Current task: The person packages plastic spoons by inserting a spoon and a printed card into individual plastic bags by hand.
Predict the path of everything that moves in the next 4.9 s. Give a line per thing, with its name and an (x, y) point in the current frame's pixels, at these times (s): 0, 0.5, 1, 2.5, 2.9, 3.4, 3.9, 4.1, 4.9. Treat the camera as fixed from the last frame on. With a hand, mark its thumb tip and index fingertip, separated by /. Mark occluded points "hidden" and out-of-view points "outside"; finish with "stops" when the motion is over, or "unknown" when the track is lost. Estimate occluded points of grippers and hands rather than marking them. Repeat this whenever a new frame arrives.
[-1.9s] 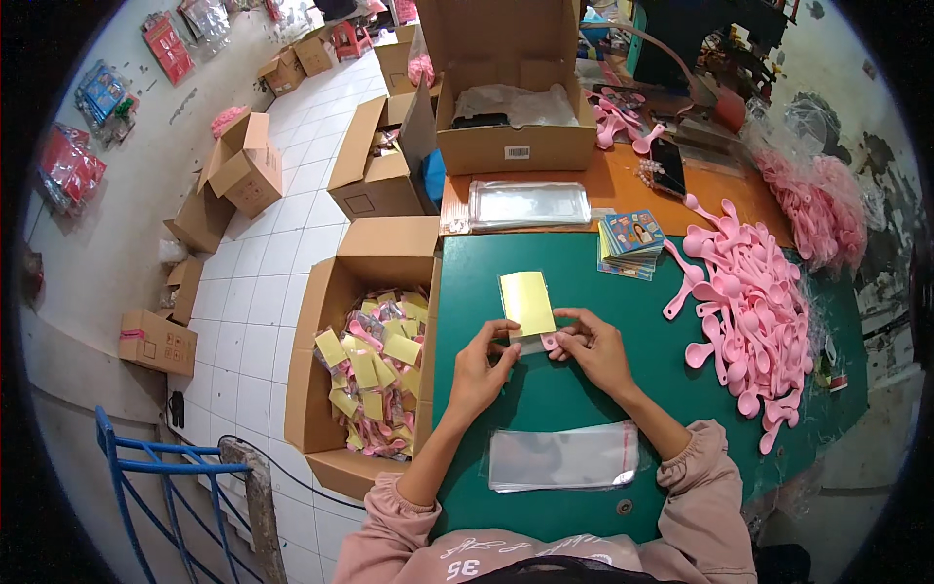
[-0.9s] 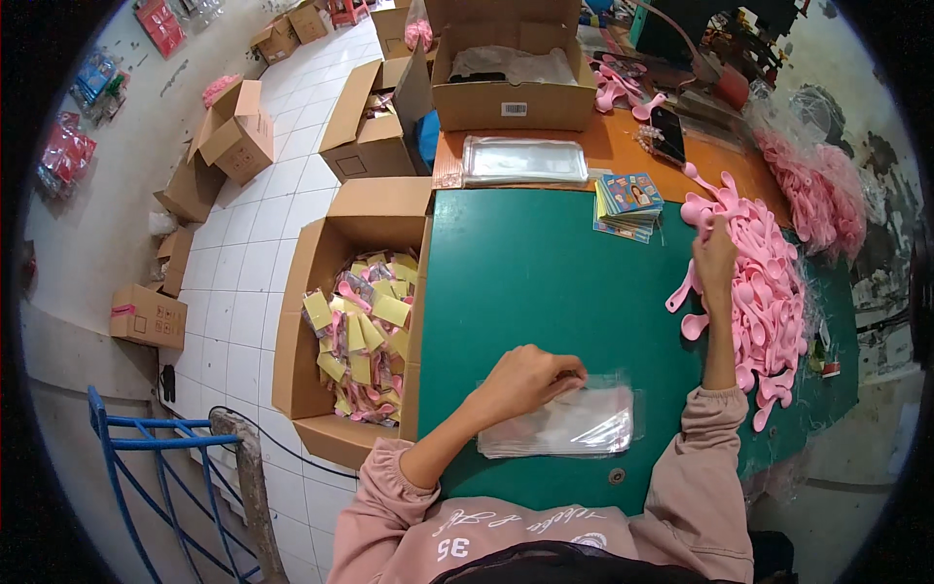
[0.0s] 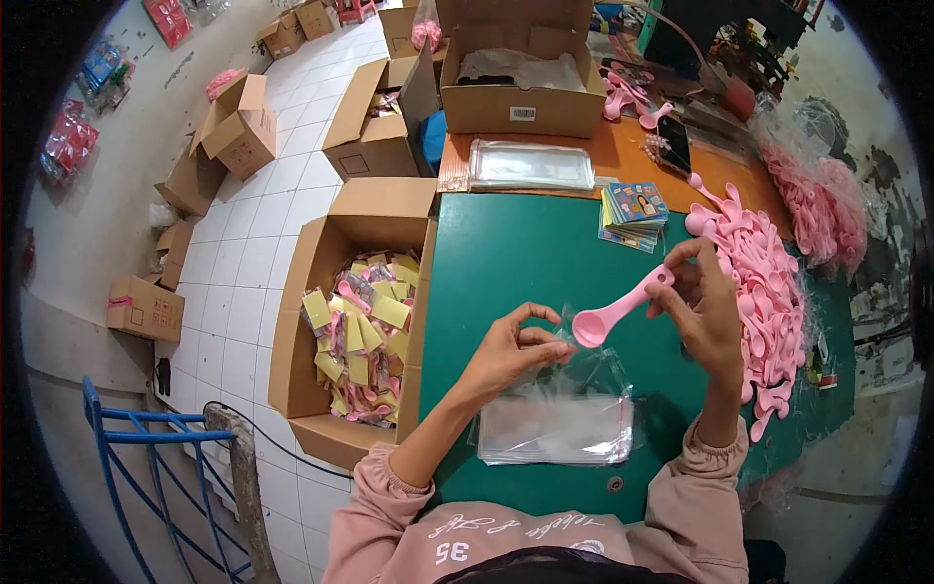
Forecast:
pink plastic spoon: (620, 308) (605, 317) (549, 364) (550, 343) (550, 354) (549, 359) (560, 341) (567, 338) (552, 301)
clear plastic bag: (547, 365) (556, 362) (565, 346) (576, 326) (578, 340) (568, 346) (572, 325) (576, 323) (544, 272)
printed card with yellow back: (638, 201) (638, 201) (638, 201) (608, 313) (593, 333) (575, 341) (577, 316) (572, 315) (548, 259)
left hand: (564, 343)/(556, 321) (562, 343)/(564, 318) (547, 318)/(560, 320) (544, 308)/(555, 310) (556, 322)/(561, 312) (557, 332)/(561, 294) (533, 315)/(526, 268) (536, 316)/(526, 267) (513, 318)/(508, 283)
right hand: (651, 281)/(669, 263) (633, 285)/(651, 270) (607, 317)/(589, 308) (651, 298)/(647, 285) (632, 327)/(627, 313) (593, 340)/(583, 321) (607, 311)/(620, 310) (604, 314)/(606, 308) (545, 341)/(545, 315)

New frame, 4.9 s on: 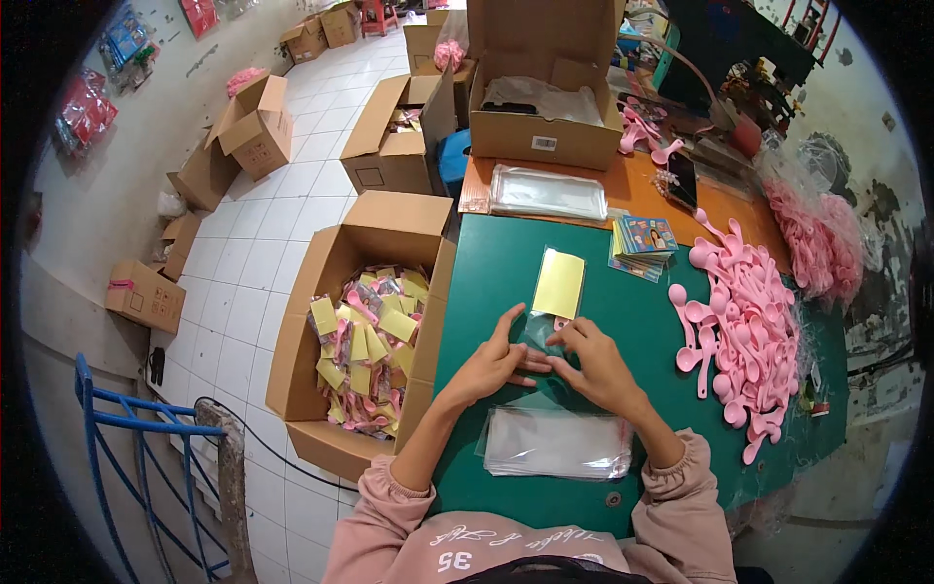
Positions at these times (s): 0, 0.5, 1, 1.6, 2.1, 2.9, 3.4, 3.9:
pink plastic spoon: (560, 323) (562, 332) (563, 342) (567, 331) (566, 334) (494, 334) hidden hidden
clear plastic bag: (556, 295) (554, 307) (553, 320) (553, 310) (549, 303) (488, 301) hidden hidden
printed card with yellow back: (559, 283) (554, 300) (552, 301) (550, 295) (549, 297) (490, 292) hidden hidden
pink plastic spoon: hidden hidden hidden hidden hidden hidden (694, 300) (653, 321)
clear plastic bag: (581, 400) (581, 400) (581, 400) (581, 400) (581, 400) (581, 400) (587, 399) (598, 370)
left hand: (522, 338)/(519, 304) (536, 344)/(533, 300) (539, 349)/(557, 330) (529, 343)/(532, 312) (541, 339)/(533, 336) (468, 321)/(469, 293) (583, 385)/(580, 359) (582, 355)/(571, 341)
right hand: (553, 360)/(554, 336) (542, 377)/(549, 366) (741, 263)/(741, 260) (574, 340)/(579, 327) (575, 325)/(576, 326) (637, 320)/(641, 301) (704, 306)/(707, 301) (674, 305)/(685, 281)

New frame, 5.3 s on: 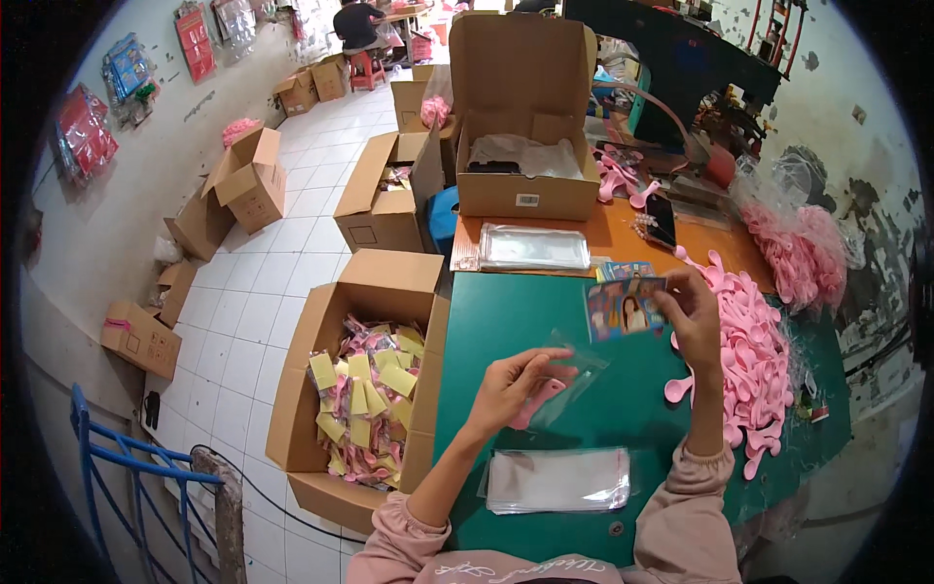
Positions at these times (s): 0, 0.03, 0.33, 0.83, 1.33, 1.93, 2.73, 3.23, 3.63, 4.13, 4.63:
pink plastic spoon: (537, 401) (539, 401) (552, 413) (569, 423) (574, 395) (570, 355) (568, 363) (566, 368) (575, 361) (569, 366) (568, 366)
clear plastic bag: (560, 383) (562, 384) (583, 394) (586, 411) (578, 379) (562, 333) (556, 342) (556, 356) (564, 352) (556, 342) (554, 342)
printed card with yellow back: (625, 308) (625, 320) (610, 380) (592, 405) (582, 373) (559, 318) (556, 332) (554, 332) (561, 330) (554, 335) (552, 334)
left hand: (544, 353)/(565, 351) (546, 352)/(566, 351) (567, 376)/(573, 377) (576, 397)/(564, 343) (554, 392)/(537, 331) (534, 375)/(525, 342) (535, 373)/(535, 348) (537, 373)/(549, 363) (543, 372)/(551, 358) (546, 373)/(541, 369) (543, 361)/(533, 352)
right hand: (655, 288)/(658, 274) (654, 301)/(657, 285) (633, 356)/(637, 343) (593, 403)/(593, 388) (610, 371)/(620, 365) (567, 386)/(564, 369) (548, 409)/(553, 398) (697, 320)/(704, 297) (580, 373)/(583, 357) (577, 363)/(579, 363) (576, 354)/(582, 352)

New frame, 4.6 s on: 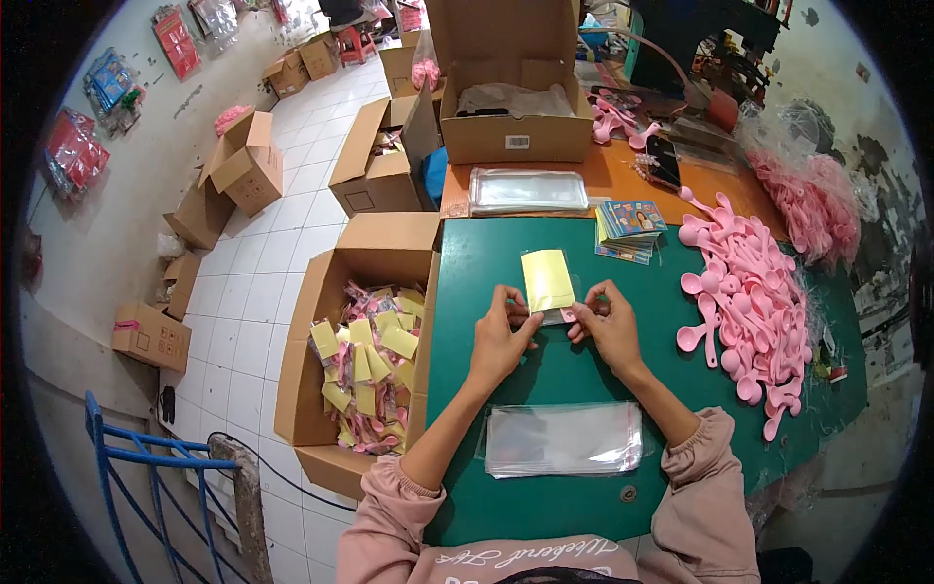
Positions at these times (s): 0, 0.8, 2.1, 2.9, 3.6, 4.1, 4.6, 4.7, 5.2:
printed card with yellow back: (547, 279) (351, 332) stops
pink plastic spoon: hidden (715, 335) (596, 327) (555, 336) (547, 323) (568, 348) (566, 301) stops
clear plastic bag: hidden (566, 436) (563, 356) (567, 316) (552, 305) (580, 332) (572, 293) (576, 294) (555, 291)
printed card with yellow back: (633, 218) (633, 218) (633, 218) (633, 218) (609, 264) (594, 313) (574, 284) (574, 284) (550, 266)
left hand: (539, 309)/(529, 301) (527, 352)/(516, 321) (579, 324)/(575, 303) (552, 291)/(570, 300) (542, 276)/(558, 278) (589, 305)/(582, 248) (543, 291)/(530, 255) (545, 292)/(532, 256) (527, 286)/(519, 263)
right hand: (576, 300)/(582, 299) (702, 292)/(708, 285) (619, 301)/(614, 301) (641, 220)/(625, 230) (654, 246)/(651, 230) (606, 323)/(609, 306) (605, 287)/(617, 289) (609, 288)/(616, 288) (575, 308)/(574, 279)

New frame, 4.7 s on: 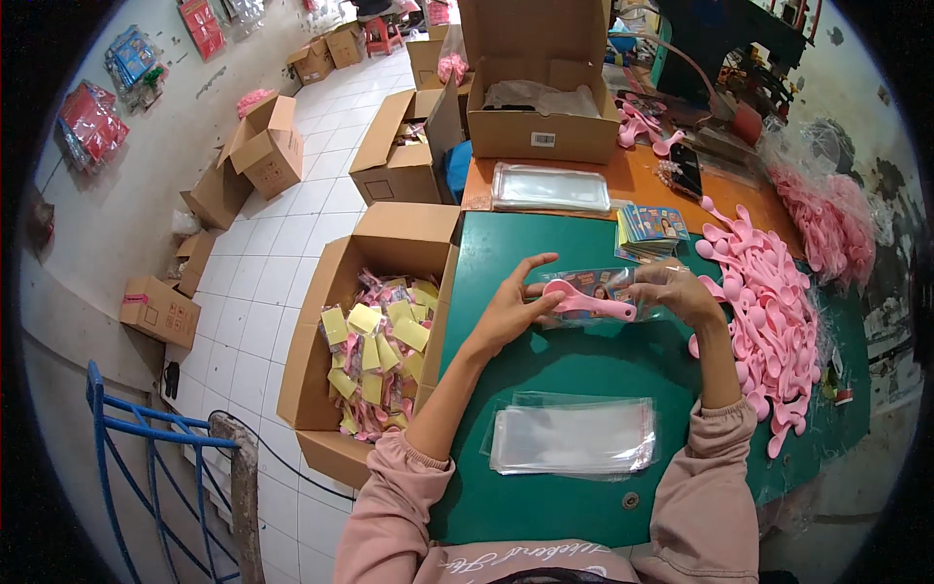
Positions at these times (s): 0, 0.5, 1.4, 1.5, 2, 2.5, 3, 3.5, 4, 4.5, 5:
pink plastic spoon: (587, 302) (588, 303) (587, 302) (587, 302) (587, 301) (589, 290) (587, 301) (587, 302) (587, 306) (583, 312) (449, 271)
clear plastic bag: (594, 293) (573, 290) (570, 277) (570, 278) (572, 287) (572, 268) (572, 270) (571, 270) (570, 274) (565, 274) (422, 243)
printed card with yellow back: (593, 285) (569, 265) (569, 267) (569, 268) (574, 265) (571, 260) (571, 265) (572, 265) (572, 269) (571, 272) (422, 240)
left hand: (563, 290)/(552, 254) (545, 284)/(538, 260) (556, 311)/(541, 266) (556, 313)/(540, 263) (554, 304)/(551, 269) (550, 297)/(551, 285) (560, 301)/(549, 299) (559, 295)/(554, 281) (558, 298)/(553, 274) (553, 299)/(549, 276) (428, 270)/(413, 253)
right hand: (627, 291)/(634, 291) (592, 309)/(593, 280) (567, 344)/(572, 333) (567, 345)/(571, 335) (723, 240)/(726, 225) (591, 306)/(598, 293) (593, 290)/(600, 293) (592, 289)/(597, 281) (595, 291)/(595, 277) (601, 295)/(600, 284) (618, 297)/(613, 289)

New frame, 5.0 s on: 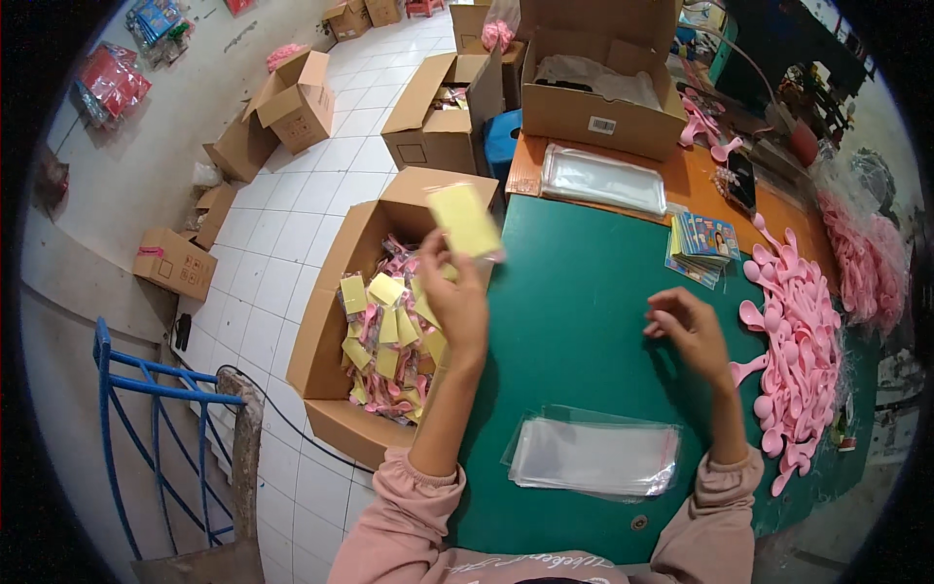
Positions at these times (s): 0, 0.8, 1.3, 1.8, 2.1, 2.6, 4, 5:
pink plastic spoon: hidden (769, 285) (685, 303) (695, 300) (677, 345) (667, 268) (606, 307) (605, 330)
clear plastic bag: (595, 450) (613, 441) (602, 414) (597, 377) (590, 345) (591, 328) (631, 278) (626, 316)
printed card with yellow back: (708, 237) (708, 237) (708, 237) (708, 237) (708, 237) (708, 237) (719, 243) (644, 306)
left hand: (468, 254)/(453, 232) (629, 428)/(637, 405) (619, 342)/(622, 327) (632, 359)/(630, 344) (628, 317)/(626, 297) (625, 289)/(623, 267) (624, 242)/(636, 261) (638, 297)/(640, 260)
right hand: (665, 309)/(660, 299) (779, 303)/(775, 286) (695, 293)/(693, 282) (705, 271)/(710, 256) (681, 307)/(687, 286) (697, 240)/(710, 231) (743, 226)/(752, 227) (652, 306)/(658, 284)

